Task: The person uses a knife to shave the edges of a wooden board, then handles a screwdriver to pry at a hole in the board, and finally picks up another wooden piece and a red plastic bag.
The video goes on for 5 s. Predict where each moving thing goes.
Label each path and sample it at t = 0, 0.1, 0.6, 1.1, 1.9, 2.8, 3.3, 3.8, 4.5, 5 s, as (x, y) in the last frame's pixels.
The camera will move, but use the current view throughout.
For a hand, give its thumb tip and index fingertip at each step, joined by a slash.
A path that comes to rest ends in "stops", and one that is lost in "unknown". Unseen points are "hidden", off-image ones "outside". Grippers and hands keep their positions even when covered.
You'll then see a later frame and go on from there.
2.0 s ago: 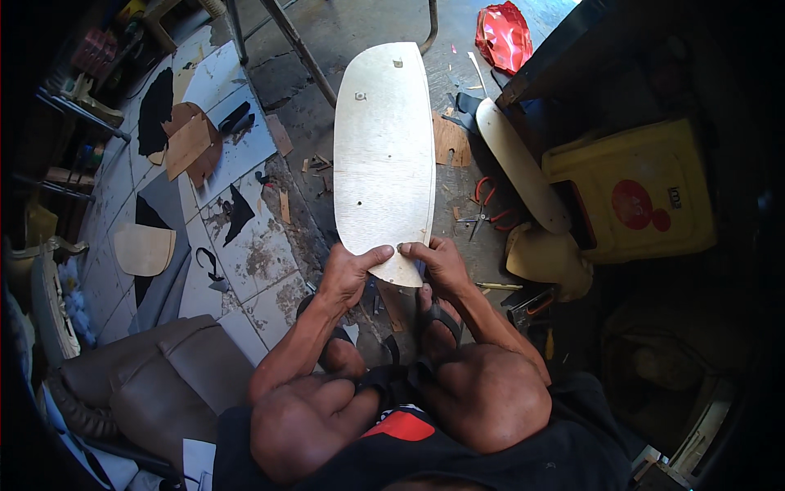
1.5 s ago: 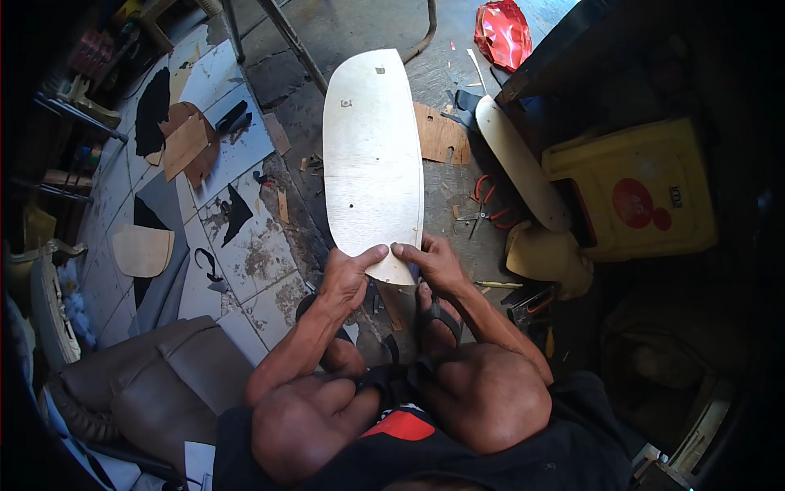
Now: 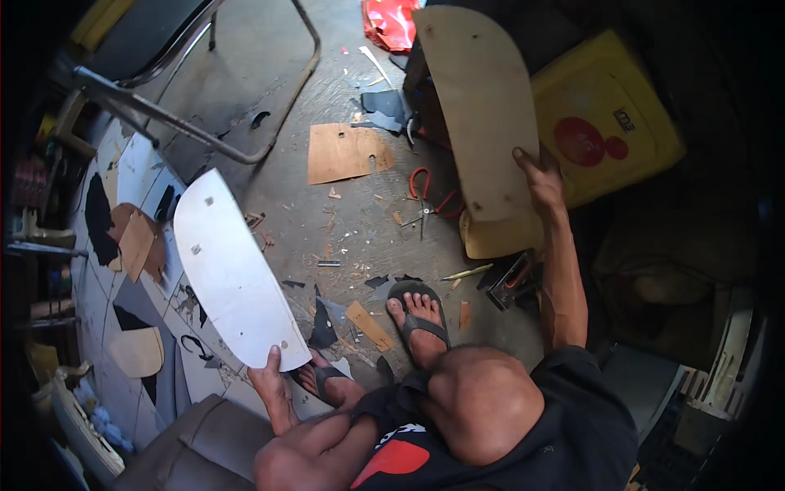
white curved plywood board: (233, 276) (231, 274) (227, 267) (131, 348) (185, 325) (207, 304) (196, 310) (214, 315) (335, 267) (365, 279)
tan curved plywood board: (481, 110) (518, 125) (458, 187) (343, 272) hidden hidden hidden (140, 297) stops
yellowish foam cover: (497, 238) (497, 238) (497, 238) (497, 238) (512, 224) (595, 264) (573, 275) stops
notched orange-brown plywood scrap: (347, 152) (347, 152) (347, 152) (347, 152) (347, 152) (347, 152) (351, 150) (280, 180) stops
left hand: (276, 348)/(260, 336) (272, 346)/(254, 334) (269, 343)/(251, 332) (210, 373)/(199, 368) (348, 451)/(361, 424) (362, 437)/(368, 401) (257, 343)/(245, 327) (260, 355)/(250, 342) (315, 366)/(303, 350) (334, 322)/(334, 309)
right hand: (520, 149)/(525, 133) (540, 165)/(544, 154) (495, 210)/(497, 198) (368, 262)/(360, 242) (513, 231)/(509, 204) (628, 220)/(642, 199) (379, 153)/(398, 144) (424, 152)/(431, 134) (378, 216)/(372, 199) (382, 232)/(384, 217)

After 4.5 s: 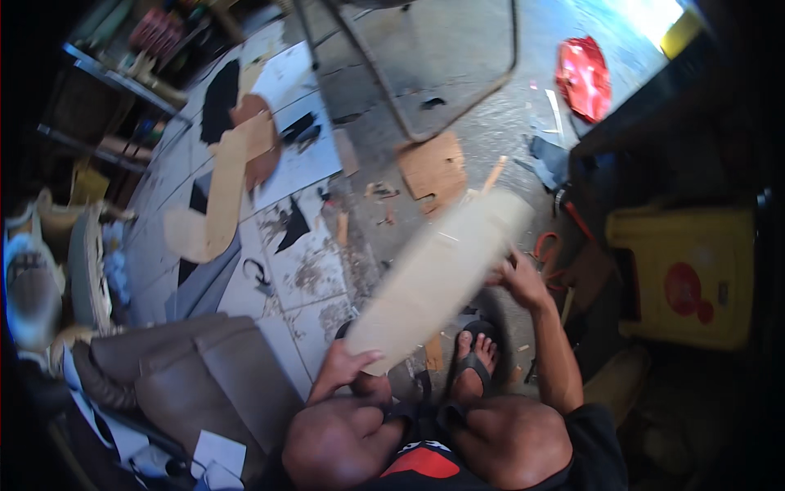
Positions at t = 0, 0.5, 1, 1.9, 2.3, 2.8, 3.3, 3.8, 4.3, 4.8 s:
white curved plywood board: (439, 276) (463, 304) (452, 303) (263, 270) (331, 279) (321, 282) (335, 276) (318, 290) (320, 295) (328, 282)
red-handled hammer: (577, 218) (577, 218) (577, 218) (577, 218) (577, 218) (577, 218) (581, 219) (606, 281) (613, 298) (613, 298)
metal staple gun with orange grip: (585, 371) (585, 371) (585, 371) (585, 371) (585, 371) (585, 371) (585, 371) (585, 371) (581, 356) (585, 356)
dark brown plywood scrap: (590, 273) (590, 273) (590, 273) (590, 273) (590, 273) (590, 273) (590, 273) (611, 363) (600, 363) (600, 363)
left hand: (370, 352)/(366, 331) (414, 326)/(418, 313) (396, 322)/(403, 315) (316, 389)/(338, 385) (328, 318)/(351, 318) (317, 315)/(340, 323) (326, 311)/(351, 319) (318, 314)/(334, 336) (322, 313)/(341, 335) (325, 309)/(344, 321)
right hand: (502, 255)/(500, 234) (503, 273)/(506, 258) (507, 269)/(506, 256) (498, 283)/(501, 275) (462, 280)/(462, 271) (409, 247)/(398, 239) (577, 236)/(585, 228) (593, 301)/(602, 293) (548, 340)/(571, 328) (549, 374)/(579, 362)

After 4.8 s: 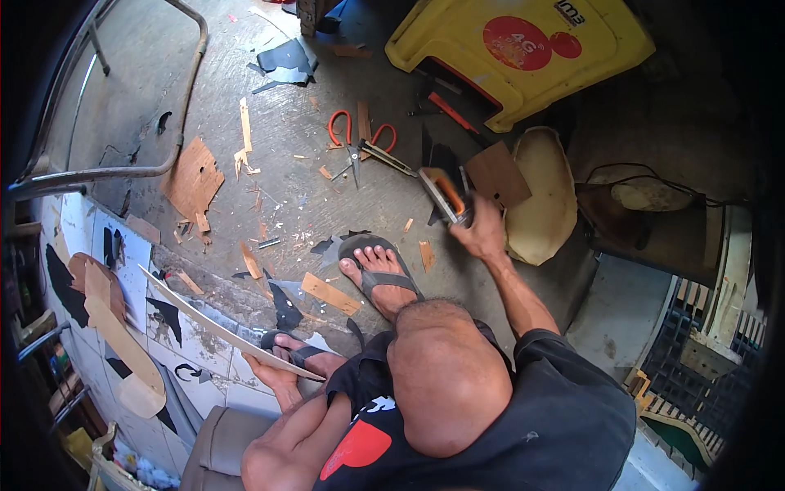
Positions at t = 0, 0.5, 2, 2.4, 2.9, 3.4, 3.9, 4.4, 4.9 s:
white curved plywood board: (221, 331) (219, 336) (238, 303) (295, 255) (311, 255) (320, 256) (306, 240) (325, 244) (319, 246)
metal staple gun with orange grip: (446, 196) (526, 168) hidden hidden hidden hidden hidden hidden hidden
long reddish-brown plywood panel: (98, 285) (98, 285) (98, 285) (98, 285) (98, 285) (100, 269) (220, 220) (213, 211) (213, 211)
tan rectangular plywood scrap: (97, 284) (97, 284) (97, 284) (97, 284) (97, 284) (97, 284) (97, 284) (127, 299) (174, 266)
curled black vinyl scrap: (113, 247) (113, 247) (113, 247) (113, 247) (113, 247) (117, 226) (264, 167) (260, 173) (260, 173)
left hand: (240, 352)/(260, 345) (240, 360)/(264, 355) (307, 424)/(309, 397) (308, 273)/(304, 264) (218, 288)/(224, 294) (143, 297)/(129, 288) (265, 301)/(266, 293) (154, 313)/(145, 313) (229, 262)/(203, 260)
right hand: (457, 225)/(476, 191) (523, 188)/(540, 175) (289, 251)/(287, 262) (339, 187)/(332, 195) (338, 196)/(334, 202) (346, 208)/(349, 210) (344, 196)/(345, 198) (364, 195)/(362, 197) (355, 199)/(355, 203)

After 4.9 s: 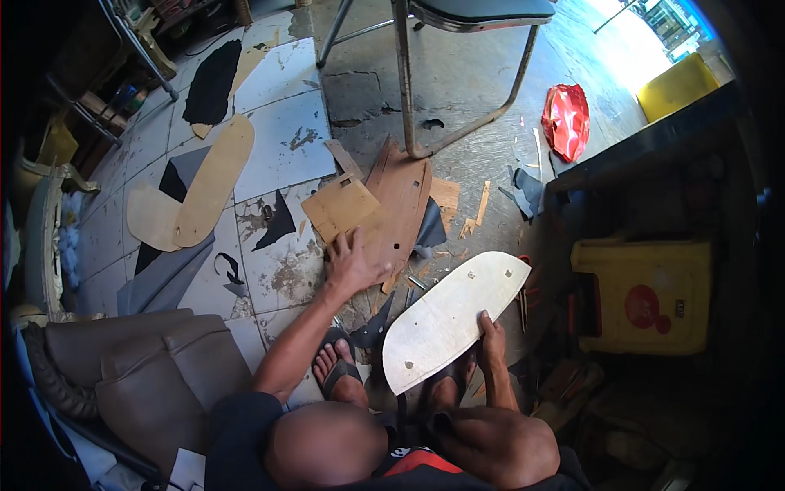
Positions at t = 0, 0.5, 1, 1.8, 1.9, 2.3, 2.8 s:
white curved plywood board: (451, 319) (460, 323) (483, 297) stops
long reddish-brown plywood panel: (396, 209) (396, 209) (376, 202) (301, 230) (295, 224) (311, 209) (438, 204)
tan rectangular plywood scrap: (342, 209) (366, 226) (377, 222) hidden hidden hidden (474, 228)
curled black vinyl scrap: (430, 226) (430, 226) (392, 227) (300, 299) (292, 294) (300, 284) hidden
red plastic bag: (565, 122) (565, 122) (565, 122) (527, 102) (533, 102) (563, 101) (506, 214)
left hand: (370, 256)/(354, 231) (395, 275)/(365, 230) (362, 275)/(366, 256) (292, 321)/(285, 325) (285, 322)/(279, 326) (295, 314)/(279, 289) (434, 360)/(450, 326)
right hand: (484, 313)/(475, 315) (484, 319)/(476, 319) (516, 241)/(523, 232) (512, 155)/(513, 146) (511, 152)/(522, 134) (554, 146)/(554, 135) (457, 255)/(453, 238)

